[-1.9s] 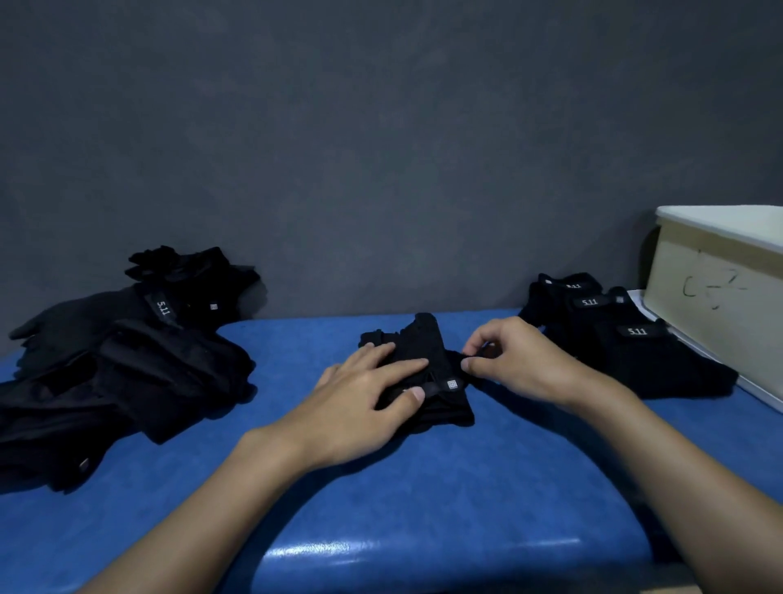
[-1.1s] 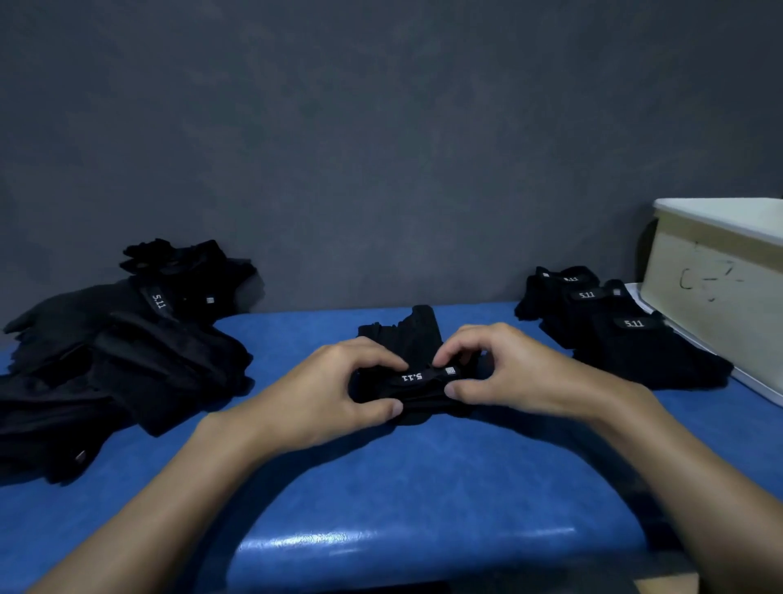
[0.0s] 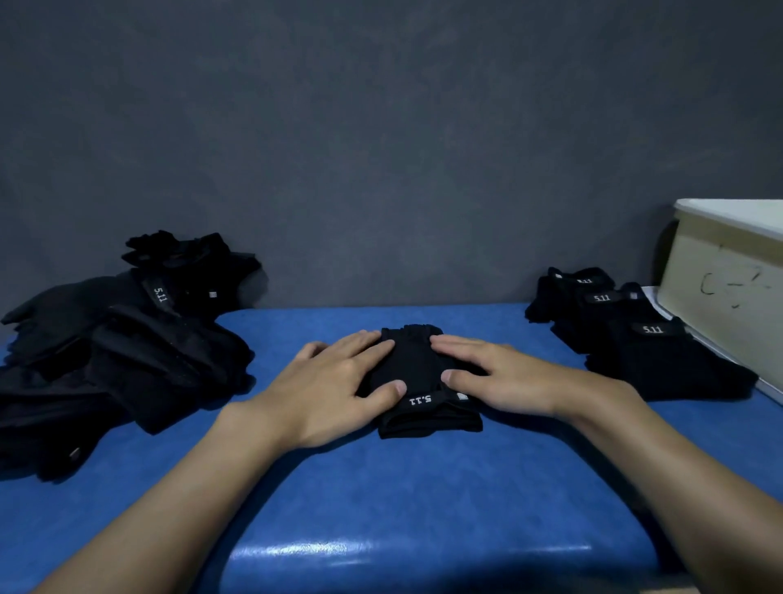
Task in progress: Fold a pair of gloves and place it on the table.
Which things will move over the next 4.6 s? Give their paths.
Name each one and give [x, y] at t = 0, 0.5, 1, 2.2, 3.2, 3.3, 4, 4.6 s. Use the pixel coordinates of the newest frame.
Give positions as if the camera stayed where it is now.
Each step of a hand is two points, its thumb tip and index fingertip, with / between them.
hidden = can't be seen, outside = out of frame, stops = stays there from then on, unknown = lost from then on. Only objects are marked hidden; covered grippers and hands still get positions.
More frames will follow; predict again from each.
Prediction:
pair of black fingerless gloves: [422, 381] [417, 377] [422, 377] [417, 349] [594, 450] [652, 457] [756, 436] [759, 440]
left hand: [401, 383]/[396, 334] [393, 390]/[406, 370] [403, 445]/[411, 371] [391, 356]/[380, 317] [545, 488]/[531, 417] [612, 496]/[586, 424] [721, 460]/[686, 401] [675, 427]/[642, 376]
right hand: [438, 373]/[426, 339] [460, 414]/[451, 385] [465, 392]/[449, 383] [440, 327]/[453, 342] [622, 478]/[595, 363] [691, 483]/[649, 366] [772, 460]/[761, 384] [731, 425]/[725, 353]

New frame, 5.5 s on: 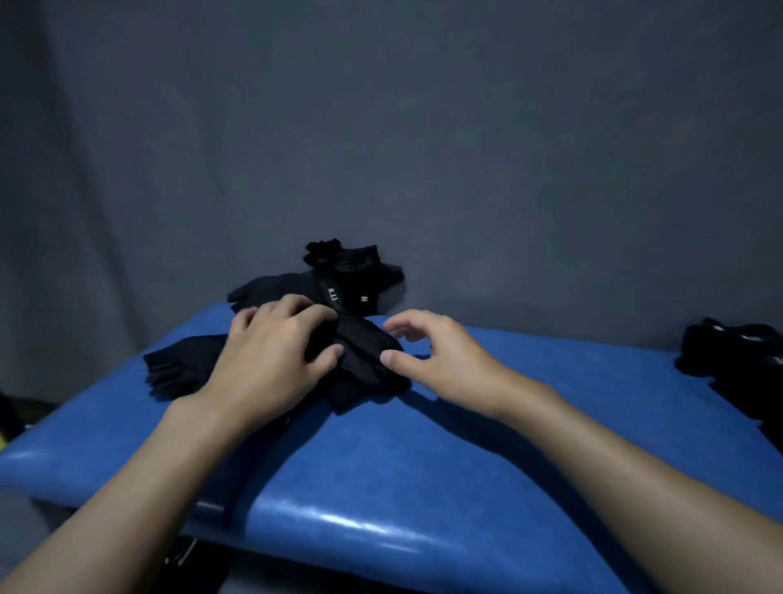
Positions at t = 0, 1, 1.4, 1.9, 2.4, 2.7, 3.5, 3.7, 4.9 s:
black fingerless glove: [355, 358] [479, 357] [519, 382] [545, 378] [556, 432] [553, 428] [571, 450] [567, 442] [581, 458]
left hand: [342, 344]/[335, 313] [458, 305]/[452, 306] [523, 333]/[539, 311] [507, 309]/[500, 275] [506, 379]/[518, 382] [510, 393]/[513, 386] [551, 424]/[524, 394] [543, 443]/[515, 390] [432, 374]/[426, 352]
right hand: [380, 356]/[379, 330] [500, 342]/[498, 349] [540, 348]/[527, 338] [574, 345]/[583, 352] [569, 427]/[573, 404] [548, 498]/[528, 445] [570, 452]/[547, 405] [589, 464]/[549, 394] [500, 407]/[494, 383]

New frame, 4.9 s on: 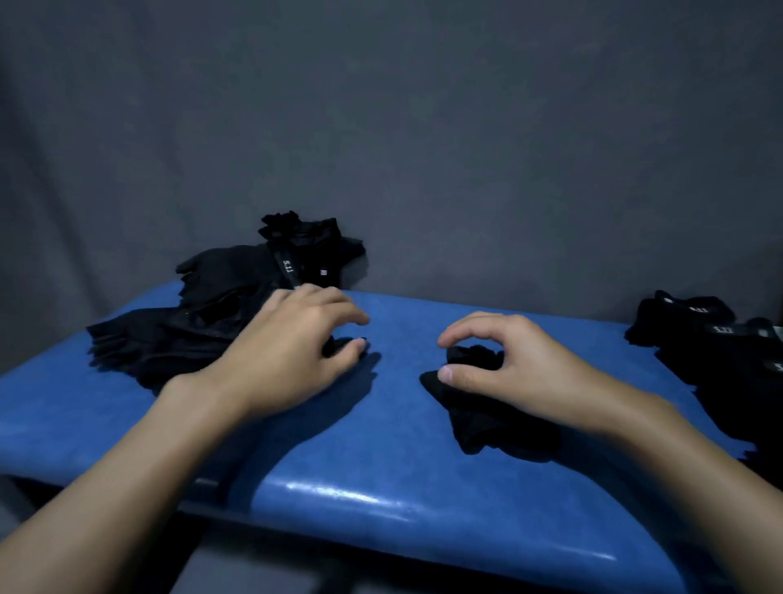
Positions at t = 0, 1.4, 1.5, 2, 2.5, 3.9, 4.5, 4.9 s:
black fingerless glove: hidden [400, 318] [410, 318] [404, 310] [372, 320] [406, 317] [491, 341] [504, 375]
left hand: [372, 340]/[371, 320] [409, 337]/[400, 295] [411, 328]/[407, 303] [366, 264]/[375, 261] [372, 270]/[371, 268] [385, 268]/[372, 252] [465, 303]/[471, 268] [480, 354]/[477, 314]
right hand: [436, 372]/[434, 349] [427, 278]/[420, 292] [433, 278]/[424, 293] [431, 301]/[430, 279] [403, 290]/[401, 248] [446, 316]/[467, 256] [511, 351]/[511, 311] [517, 353]/[518, 338]

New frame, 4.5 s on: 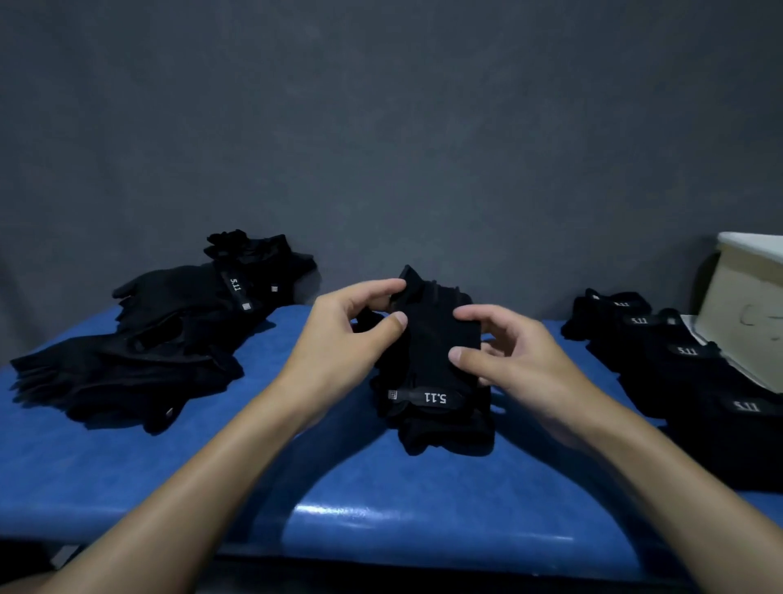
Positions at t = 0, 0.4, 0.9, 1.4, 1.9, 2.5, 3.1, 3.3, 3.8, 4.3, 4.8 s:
black fingerless glove: [428, 345] [445, 377] [447, 382] [443, 388] [448, 386] [450, 392] [444, 388] [444, 383] [447, 390] stops
left hand: [403, 311]/[407, 278] [423, 359]/[420, 321] [417, 371]/[422, 346] [416, 381]/[421, 353] [430, 381]/[423, 357] [434, 409]/[439, 371] [395, 378]/[407, 373] [396, 379]/[402, 373] [423, 401]/[427, 373] [424, 370]/[434, 354] [423, 381]/[432, 358]
right hand: [448, 353]/[447, 316] [456, 355]/[458, 341] [477, 352]/[476, 374] [475, 363]/[469, 384] [488, 359]/[476, 374] [467, 458]/[451, 422] [474, 375]/[464, 383] [477, 362]/[469, 369] [470, 433]/[454, 405] [483, 363]/[458, 353] [471, 397]/[460, 367]

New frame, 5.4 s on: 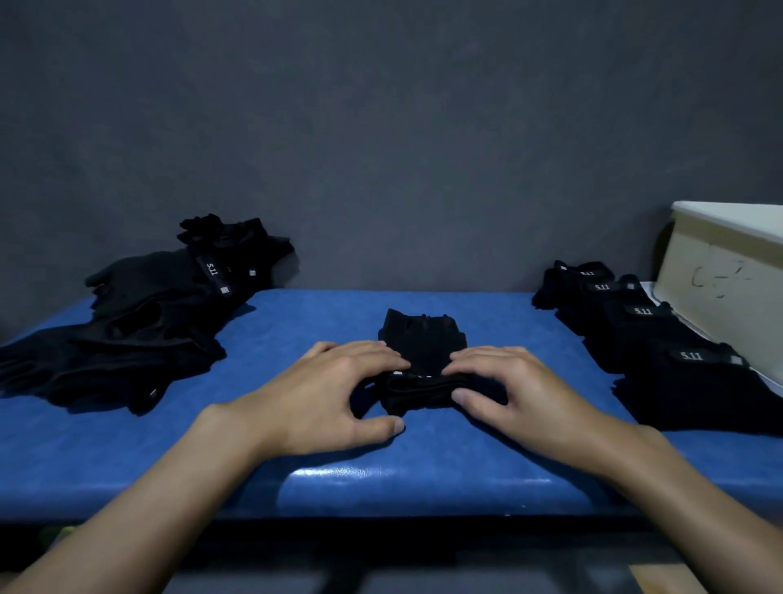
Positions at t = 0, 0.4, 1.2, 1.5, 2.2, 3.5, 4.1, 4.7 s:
black fingerless glove: [422, 386] [434, 367] [427, 353] [429, 352] [469, 299] [479, 285] stops
black fingerless glove: [422, 358] [433, 361] [426, 342] [428, 343] [469, 295] [479, 282] stops
black glove with gray palm: hidden hidden hidden hidden hidden hidden [157, 314] [135, 275]
left hand: [405, 424]/[415, 356] [408, 363]/[413, 356] [407, 348]/[395, 294] [412, 368]/[407, 328] [456, 307]/[447, 282] [350, 296]/[348, 284] [136, 324]/[143, 301] [128, 290]/[94, 213]
right hand: [449, 395]/[436, 378] [460, 345]/[447, 340] [443, 317]/[444, 327] [446, 316]/[449, 318] [481, 349]/[503, 323] [426, 334]/[422, 327] [190, 308]/[191, 279] [160, 243]/[154, 235]

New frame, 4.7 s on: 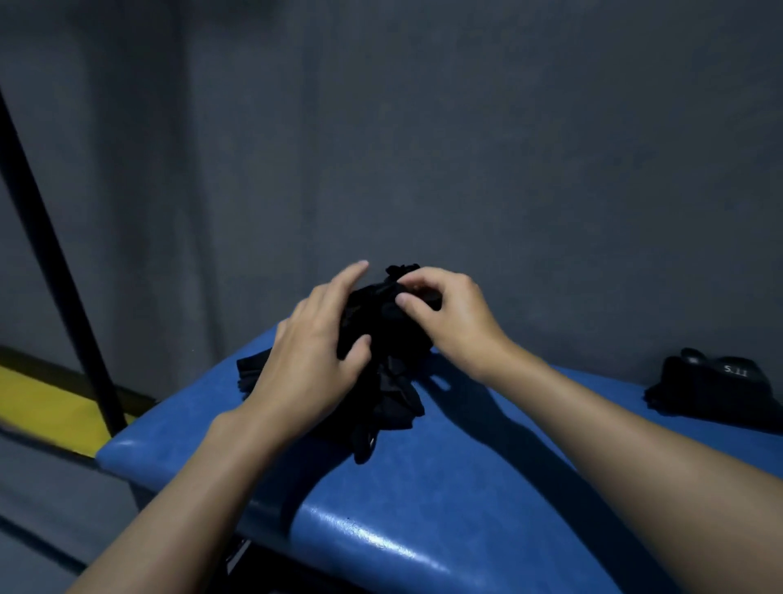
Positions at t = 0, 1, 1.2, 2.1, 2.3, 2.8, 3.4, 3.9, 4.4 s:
black glove with gray palm: [385, 325] [648, 505] [640, 502] [630, 506] [628, 498] [617, 517] stops
black glove with logo strap: [370, 321] [370, 321] [370, 321] [370, 321] [370, 321] [370, 321] [373, 333] [399, 303] [515, 391]
left hand: [371, 336]/[364, 262] [599, 437]/[587, 411] [618, 484]/[581, 446] [608, 500]/[589, 449] [615, 514]/[583, 438] [462, 362]/[455, 348] [368, 355]/[366, 323] [390, 327]/[381, 280] [514, 319]/[512, 324]
right hand: [397, 293]/[392, 285] [690, 453]/[685, 423] [650, 503]/[626, 443] [656, 537]/[612, 437] [659, 534]/[610, 436] [530, 401]/[518, 375] [386, 352]/[381, 341] [429, 276]/[423, 272] [571, 367]/[564, 313]

